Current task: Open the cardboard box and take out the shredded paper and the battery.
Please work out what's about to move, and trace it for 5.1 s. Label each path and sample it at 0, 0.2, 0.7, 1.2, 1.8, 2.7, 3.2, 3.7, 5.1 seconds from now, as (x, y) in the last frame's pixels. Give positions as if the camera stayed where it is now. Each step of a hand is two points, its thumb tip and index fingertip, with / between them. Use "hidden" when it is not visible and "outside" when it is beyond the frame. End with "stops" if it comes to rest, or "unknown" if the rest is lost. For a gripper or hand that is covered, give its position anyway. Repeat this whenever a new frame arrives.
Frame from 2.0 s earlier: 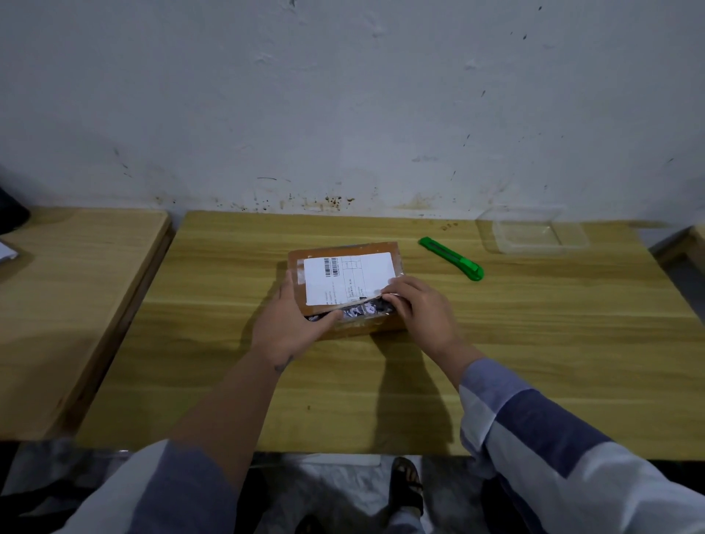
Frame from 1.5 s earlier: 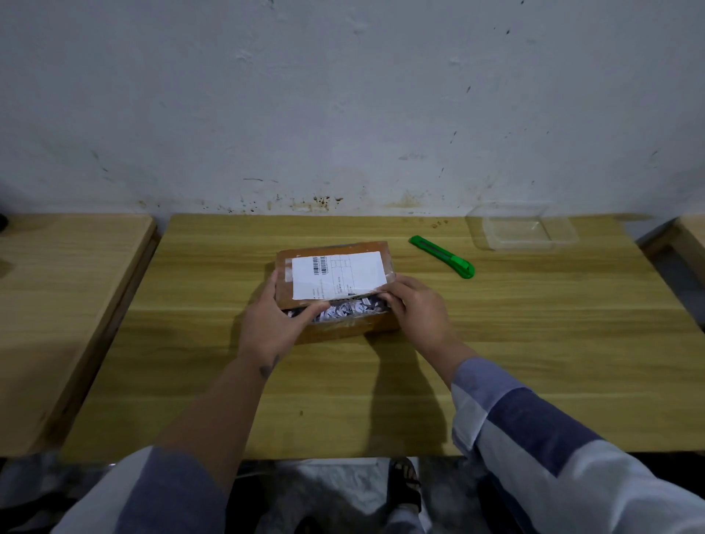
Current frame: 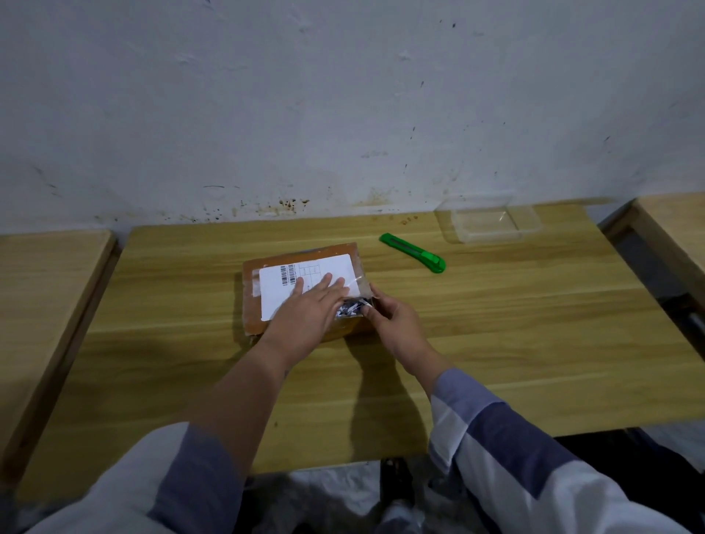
left hand: (336, 306)/(344, 285) (344, 308)/(343, 282) (322, 323)/(297, 275) (307, 321)/(253, 260) (274, 324)/(259, 297) (286, 318)/(230, 285) (298, 315)/(267, 294) (342, 315)/(336, 261) (345, 310)/(345, 295)
right hand: (363, 310)/(368, 285) (366, 303)/(359, 274) (335, 316)/(320, 302) (340, 305)/(326, 301) (287, 310)/(273, 299) (345, 314)/(338, 295) (347, 289)/(345, 291) (363, 315)/(355, 278) (420, 269)/(419, 254)

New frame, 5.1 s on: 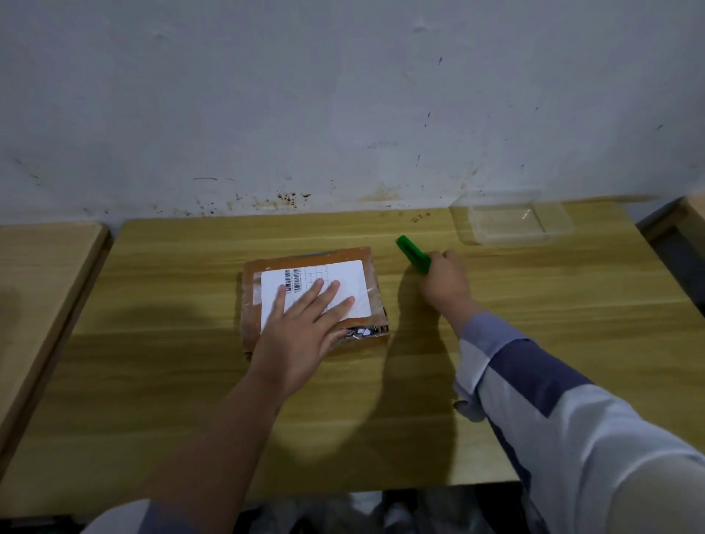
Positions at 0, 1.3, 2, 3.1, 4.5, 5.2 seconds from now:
green utility knife: (418, 257) (404, 289) (402, 291) (393, 333) (427, 269) (427, 269)
left hand: (343, 325)/(345, 305) (343, 333)/(352, 301) (346, 331)/(356, 297) (342, 336)/(353, 295) (345, 330)/(353, 298) (299, 334)/(205, 273)
right hand: (431, 275)/(431, 257) (412, 298)/(411, 270) (406, 297)/(404, 269) (412, 357)/(402, 308) (361, 328)/(363, 304) (369, 301)/(361, 295)

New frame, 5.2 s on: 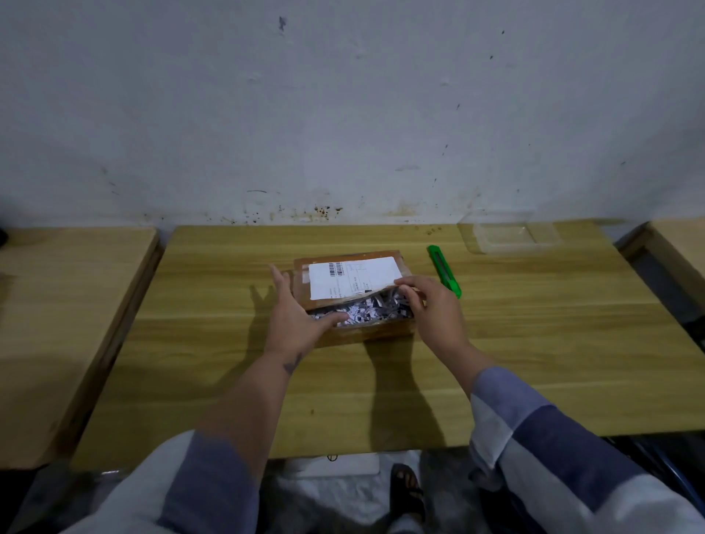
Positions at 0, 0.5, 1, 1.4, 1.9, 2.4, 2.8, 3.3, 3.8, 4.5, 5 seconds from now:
cardboard box with shipping label: (354, 295) (353, 295) (353, 277) (351, 275) (359, 280) stops
bunch of white shredded paper: (366, 310) (366, 310) (366, 310) (366, 310) (355, 286) (353, 295) (352, 296) (355, 261) (498, 220) (550, 330) (554, 331)
left hand: (348, 312)/(269, 261) (350, 327)/(316, 305) (324, 265)/(288, 225) (326, 254)/(293, 232) (354, 310)/(343, 249) (342, 329)/(341, 263) (350, 326)/(341, 269) (354, 294)/(348, 238) (474, 257)/(478, 194) (539, 352)/(528, 295) (549, 344)/(545, 315)
right hand: (404, 286)/(396, 283) (405, 284)/(400, 275) (404, 226)/(409, 194) (395, 233)/(391, 224) (360, 305)/(357, 255) (368, 321)/(358, 262) (364, 315)/(359, 270) (360, 281)/(357, 237) (494, 247)/(501, 187) (560, 348)/(542, 301) (565, 330)/(555, 329)

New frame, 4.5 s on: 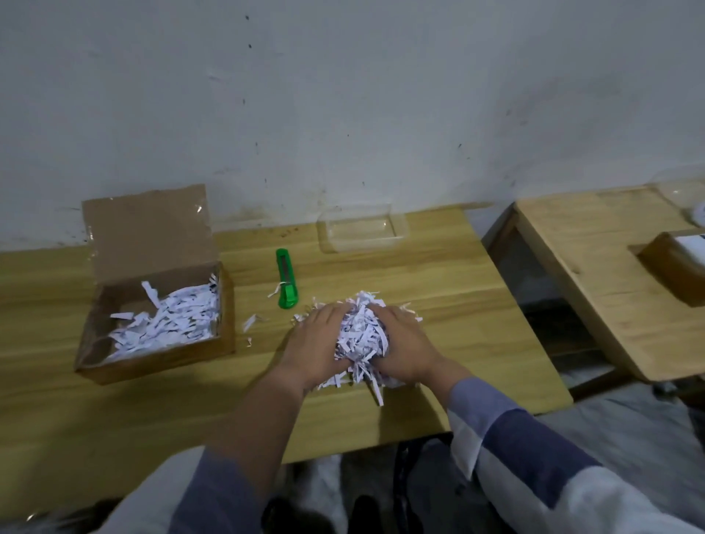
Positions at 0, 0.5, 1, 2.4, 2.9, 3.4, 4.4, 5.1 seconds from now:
bunch of white shredded paper: (360, 336) (360, 337) (363, 340) (360, 340) (372, 326) (374, 327) (372, 342) (377, 329)
green battery pack with brown card: hidden hidden (366, 354) (366, 354) (352, 351) (357, 357) (430, 254) (435, 262)
left hand: (357, 360)/(350, 300) (362, 351)/(362, 320) (346, 360)/(332, 332) (315, 345)/(318, 315) (331, 338)/(330, 324) (325, 340)/(327, 325) (328, 365)/(333, 337) (329, 349)/(336, 327)
right hand: (364, 355)/(364, 305) (376, 335)/(369, 335) (420, 328)/(406, 327) (393, 310)/(373, 301) (368, 360)/(357, 339) (368, 370)/(360, 334) (422, 263)/(439, 250) (359, 350)/(351, 345)

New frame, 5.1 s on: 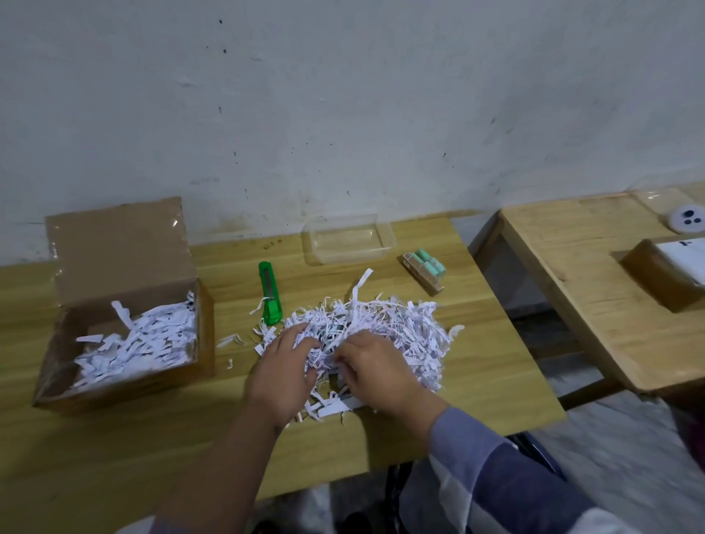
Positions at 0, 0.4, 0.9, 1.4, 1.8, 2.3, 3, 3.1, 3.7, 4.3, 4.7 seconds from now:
bunch of white shredded paper: (363, 341) (356, 344) (349, 353) (349, 357) (347, 360) (349, 364) (352, 368) (356, 370) (356, 370) (356, 368) (361, 359)
green battery pack: hidden hidden hidden (349, 353) (349, 353) (334, 356) (345, 349) (354, 335) (323, 308) (372, 280) (443, 281)
left hand: (313, 365)/(321, 341) (303, 351)/(311, 328) (308, 347)/(315, 321) (324, 359)/(316, 319) (314, 343)/(312, 314) (331, 352)/(329, 330) (321, 353)/(324, 326) (333, 347)/(324, 310) (340, 311)/(331, 306) (356, 321)/(365, 319) (385, 324)/(382, 303)
right hand: (345, 366)/(337, 361) (349, 359)/(343, 317) (346, 314)/(352, 321) (350, 327)/(346, 320) (359, 360)/(351, 337) (332, 356)/(344, 350) (342, 337)/(357, 329) (348, 323)/(359, 325) (383, 333)/(363, 305) (378, 265)/(373, 282) (441, 273)/(437, 276)

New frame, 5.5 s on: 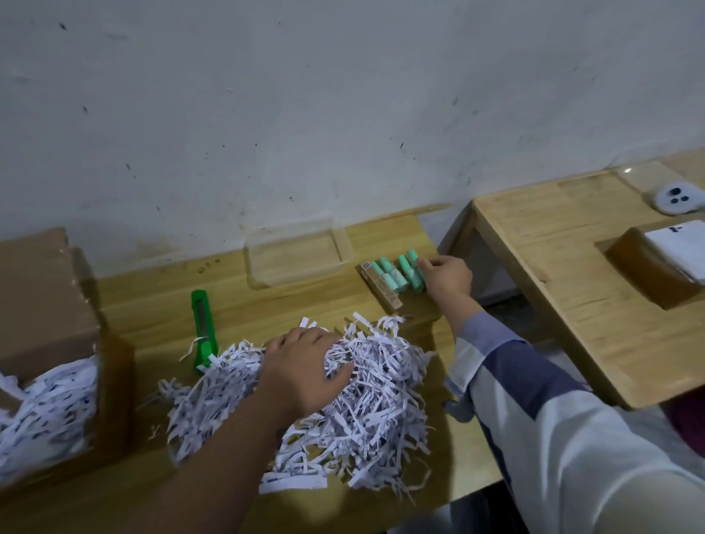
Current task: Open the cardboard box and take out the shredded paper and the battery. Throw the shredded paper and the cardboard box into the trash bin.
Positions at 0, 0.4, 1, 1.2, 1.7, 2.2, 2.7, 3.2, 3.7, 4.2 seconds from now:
bunch of white shredded paper: (322, 404) (330, 400) (330, 400) (330, 400) (330, 400) (309, 410) (312, 398) (330, 379) outside outside
green battery pack with brown card: (383, 282) (383, 282) (369, 282) stops
left hand: (352, 361)/(342, 330) (366, 319)/(354, 298) (379, 305)/(378, 271) (374, 308)/(375, 273) (375, 309)/(376, 269) (262, 440)/(251, 348) (301, 442)/(300, 339) (319, 399)/(322, 344) outside/(562, 502) outside/(466, 506)
right hand: (421, 255)/(424, 265) (417, 255)/(413, 249) (393, 274)/(377, 268) (394, 279)/(387, 281) (403, 298)/(393, 294) (361, 429)/(363, 341) (327, 432)/(317, 342) (349, 394)/(342, 333) outside/(587, 503) outside

